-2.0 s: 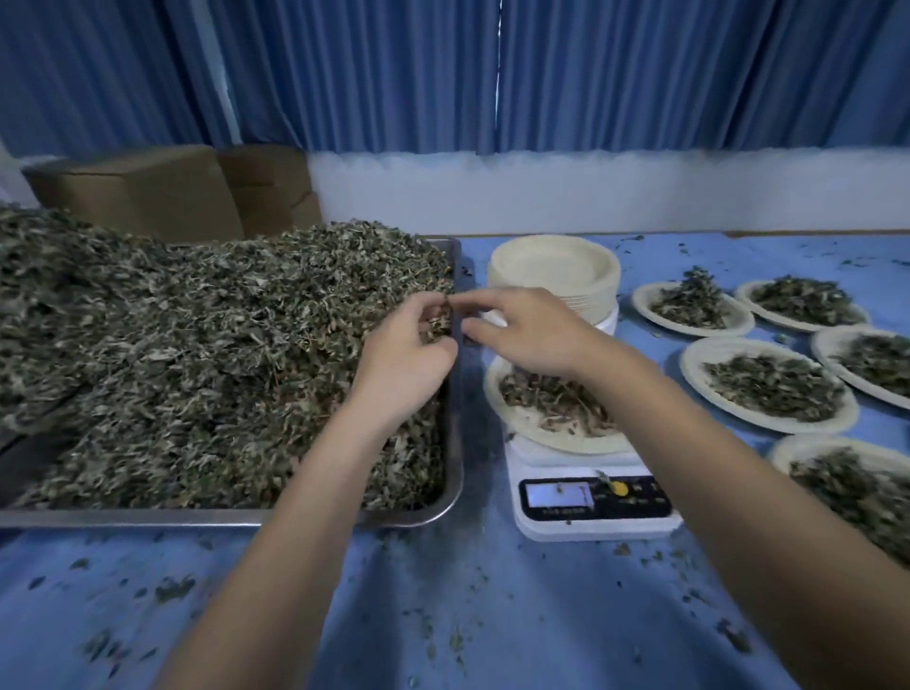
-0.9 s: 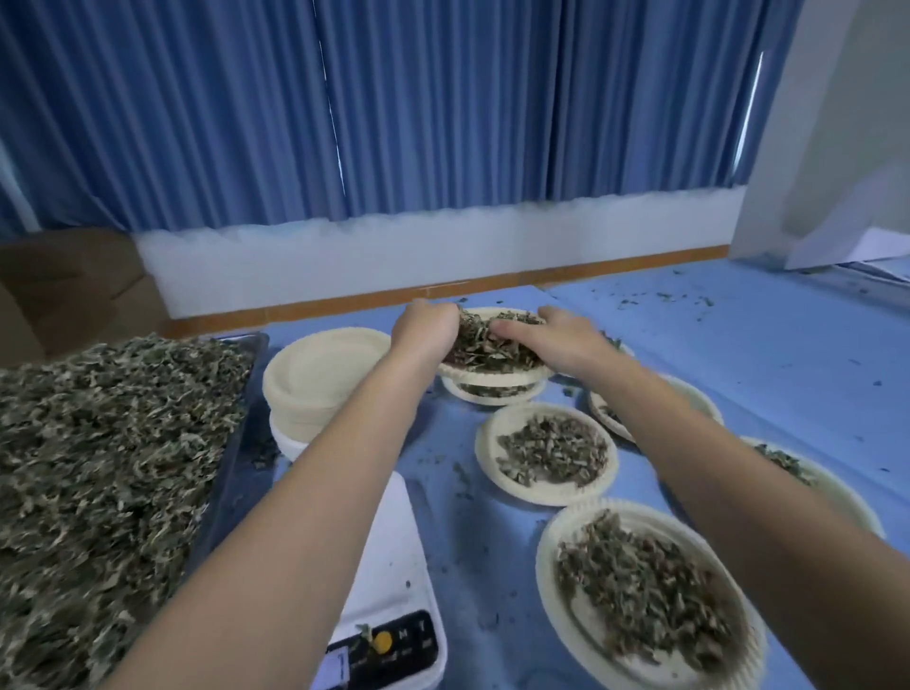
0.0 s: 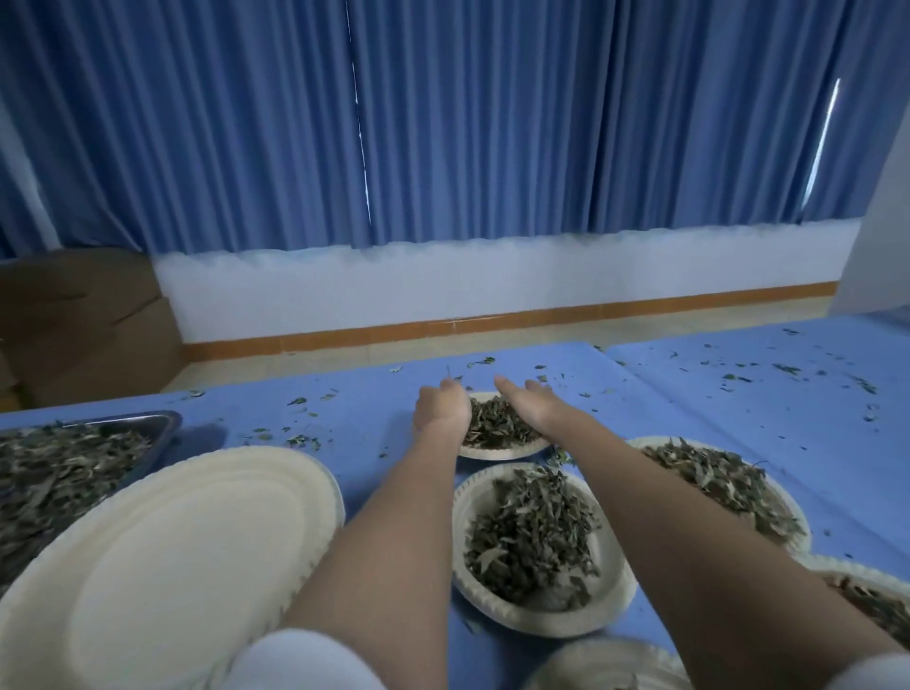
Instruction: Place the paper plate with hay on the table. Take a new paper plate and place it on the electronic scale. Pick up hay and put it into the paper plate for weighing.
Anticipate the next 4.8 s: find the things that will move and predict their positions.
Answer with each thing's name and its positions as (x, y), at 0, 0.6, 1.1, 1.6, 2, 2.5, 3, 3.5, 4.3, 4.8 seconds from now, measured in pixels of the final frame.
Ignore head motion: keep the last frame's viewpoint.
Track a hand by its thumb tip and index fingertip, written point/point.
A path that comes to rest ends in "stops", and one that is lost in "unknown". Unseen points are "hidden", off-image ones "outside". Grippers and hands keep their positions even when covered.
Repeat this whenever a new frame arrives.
paper plate with hay: (498, 427) (483, 441) stops
paper plate: (171, 569) (171, 569) (187, 564) (68, 575) hidden outside hidden hidden hidden hidden
left hand: (442, 382)/(427, 395) (423, 376)/(389, 355) (76, 602)/(36, 566) outside unknown
right hand: (489, 373)/(523, 381) (445, 369)/(477, 353) (302, 538)/(325, 510) (290, 530)/(290, 465) outside outside unknown

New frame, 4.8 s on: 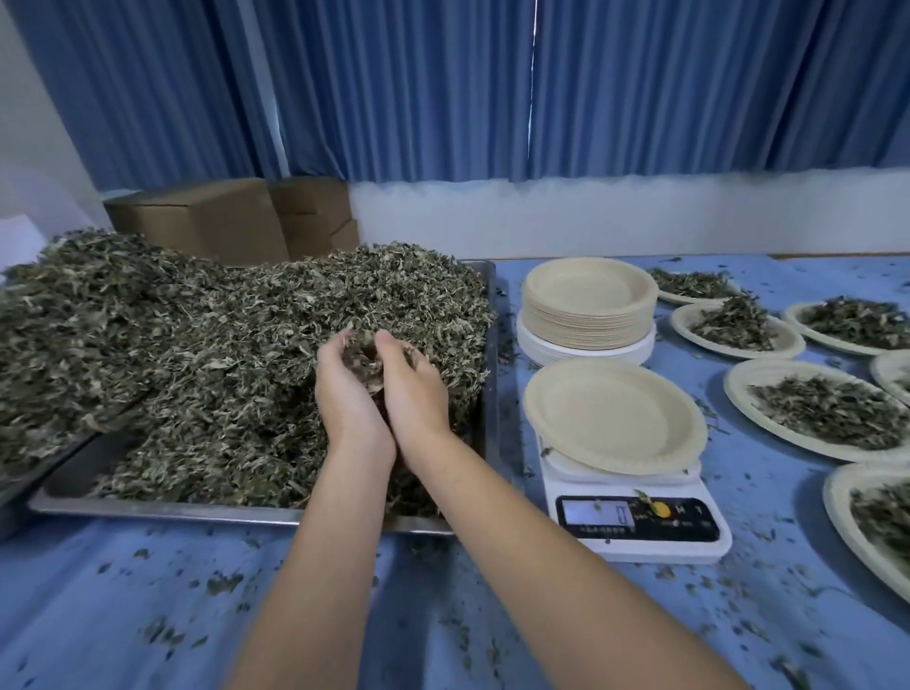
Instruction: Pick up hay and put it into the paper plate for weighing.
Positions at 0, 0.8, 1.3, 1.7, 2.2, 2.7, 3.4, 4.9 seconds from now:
handful of hay: (364, 359) (537, 282) (621, 393) (602, 406) (602, 406) (602, 406) (602, 406) (620, 394)
left hand: (347, 337)/(372, 334) (518, 267)/(533, 256) (594, 315)/(598, 302) (570, 309)/(568, 304) (553, 318)/(565, 312) (518, 322)/(519, 299) (374, 414)/(385, 412) (553, 343)/(554, 350)
right hand: (374, 333)/(362, 354) (527, 268)/(514, 268) (612, 303)/(598, 333) (607, 363)/(595, 333) (605, 329)/(593, 313) (546, 350)/(537, 331) (384, 426)/(371, 389) (673, 350)/(671, 347)

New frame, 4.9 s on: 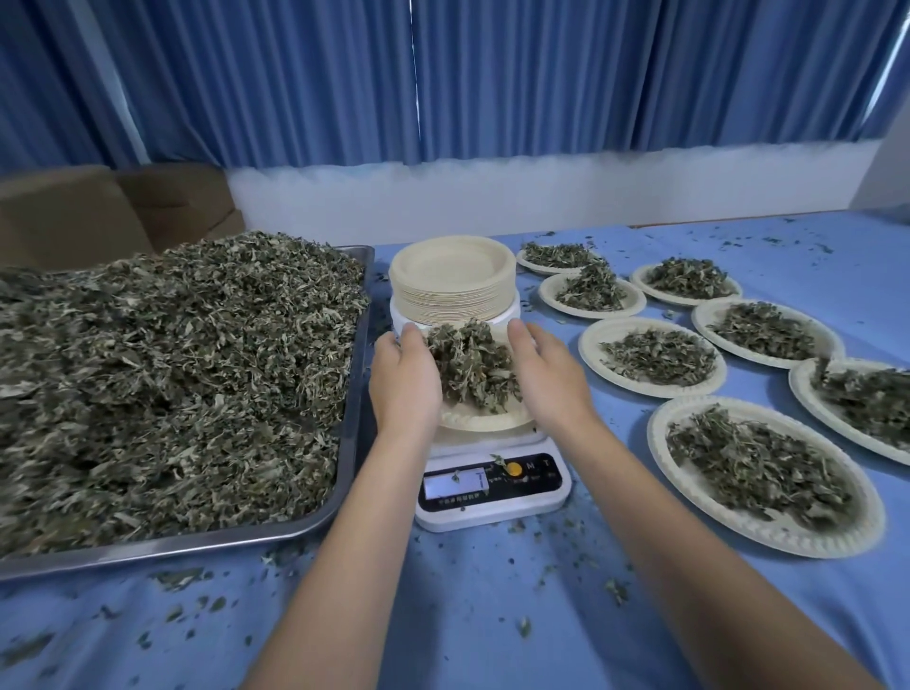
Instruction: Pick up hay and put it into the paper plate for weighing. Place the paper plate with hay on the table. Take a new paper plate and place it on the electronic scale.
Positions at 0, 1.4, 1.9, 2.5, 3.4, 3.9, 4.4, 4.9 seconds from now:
paper plate: (473, 380) (659, 226) (645, 250) stops
paper plate: (452, 266) (452, 266) (452, 266) (452, 266) (453, 264) (459, 266) (468, 380) (464, 386)
handful of hay: (472, 366) (657, 222) (641, 246) stops
left hand: (403, 323)/(412, 329) (625, 195)/(610, 214) (631, 211)/(601, 223) (594, 208)/(568, 216) (409, 269)/(391, 272) (396, 277)/(396, 273) (411, 385)/(385, 365) (408, 343)/(350, 305)
right hand: (516, 318)/(523, 315) (685, 176)/(686, 195) (652, 207)/(673, 216) (606, 202)/(614, 207) (501, 262)/(506, 254) (533, 271)/(531, 268) (530, 373)/(534, 361) (487, 319)/(510, 288)

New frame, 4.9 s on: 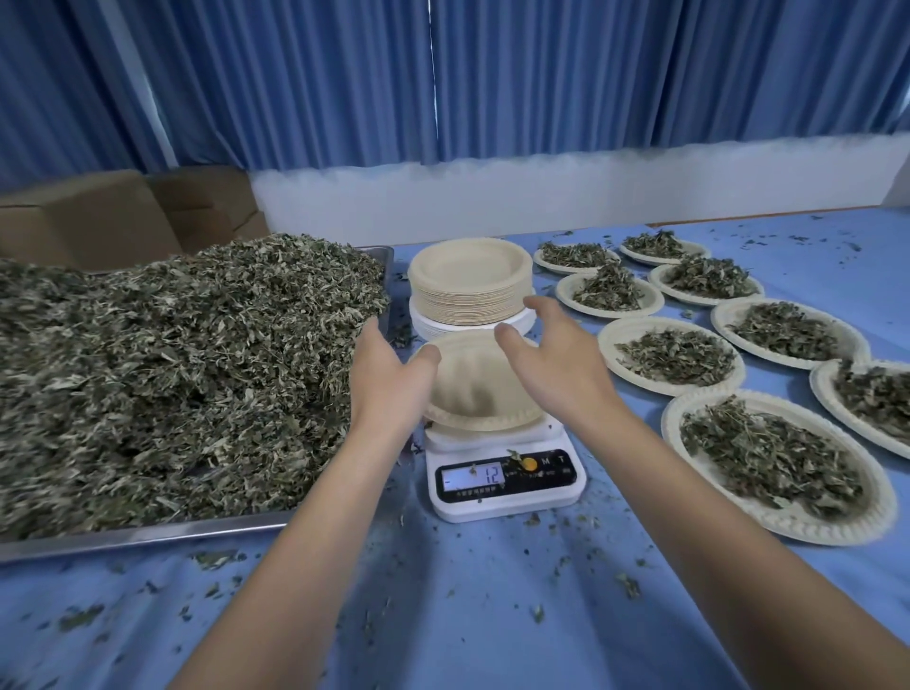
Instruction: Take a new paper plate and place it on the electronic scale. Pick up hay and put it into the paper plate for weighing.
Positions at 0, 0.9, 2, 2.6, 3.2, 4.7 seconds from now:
paper plate: (479, 380) (479, 380) (479, 380) (479, 380) (479, 380) (633, 286)
handful of hay: hidden (248, 435) (476, 357) (480, 371) (480, 371) (632, 278)
left hand: (427, 342)/(373, 304) (232, 413)/(238, 421) (450, 304)/(461, 312) (435, 298)/(450, 296) (425, 313)/(446, 301) (570, 266)/(548, 263)
right hand: (504, 318)/(527, 288) (220, 463)/(262, 409) (456, 296)/(465, 318) (475, 280)/(467, 303) (479, 291)/(475, 313) (694, 246)/(691, 247)

